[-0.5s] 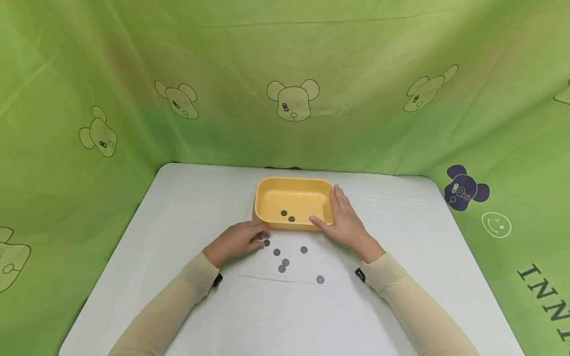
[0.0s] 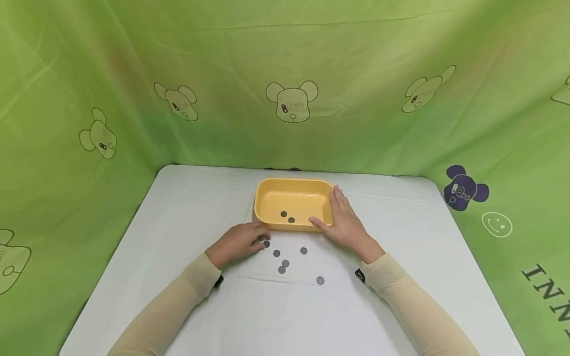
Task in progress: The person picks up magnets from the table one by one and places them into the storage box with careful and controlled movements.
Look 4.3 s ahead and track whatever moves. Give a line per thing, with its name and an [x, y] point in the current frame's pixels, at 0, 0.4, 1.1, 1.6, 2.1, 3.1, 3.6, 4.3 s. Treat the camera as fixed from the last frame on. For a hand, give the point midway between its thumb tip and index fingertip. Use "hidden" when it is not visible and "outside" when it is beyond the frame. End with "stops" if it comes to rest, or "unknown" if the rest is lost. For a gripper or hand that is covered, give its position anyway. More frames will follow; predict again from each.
small gray disc magnet: [266, 243] [266, 243] [266, 243] [266, 244] [267, 246] [273, 236] [276, 224] [283, 212]
left hand: [282, 243] [282, 244] [282, 245] [282, 245] [283, 246] [287, 236] [291, 225] [296, 214]

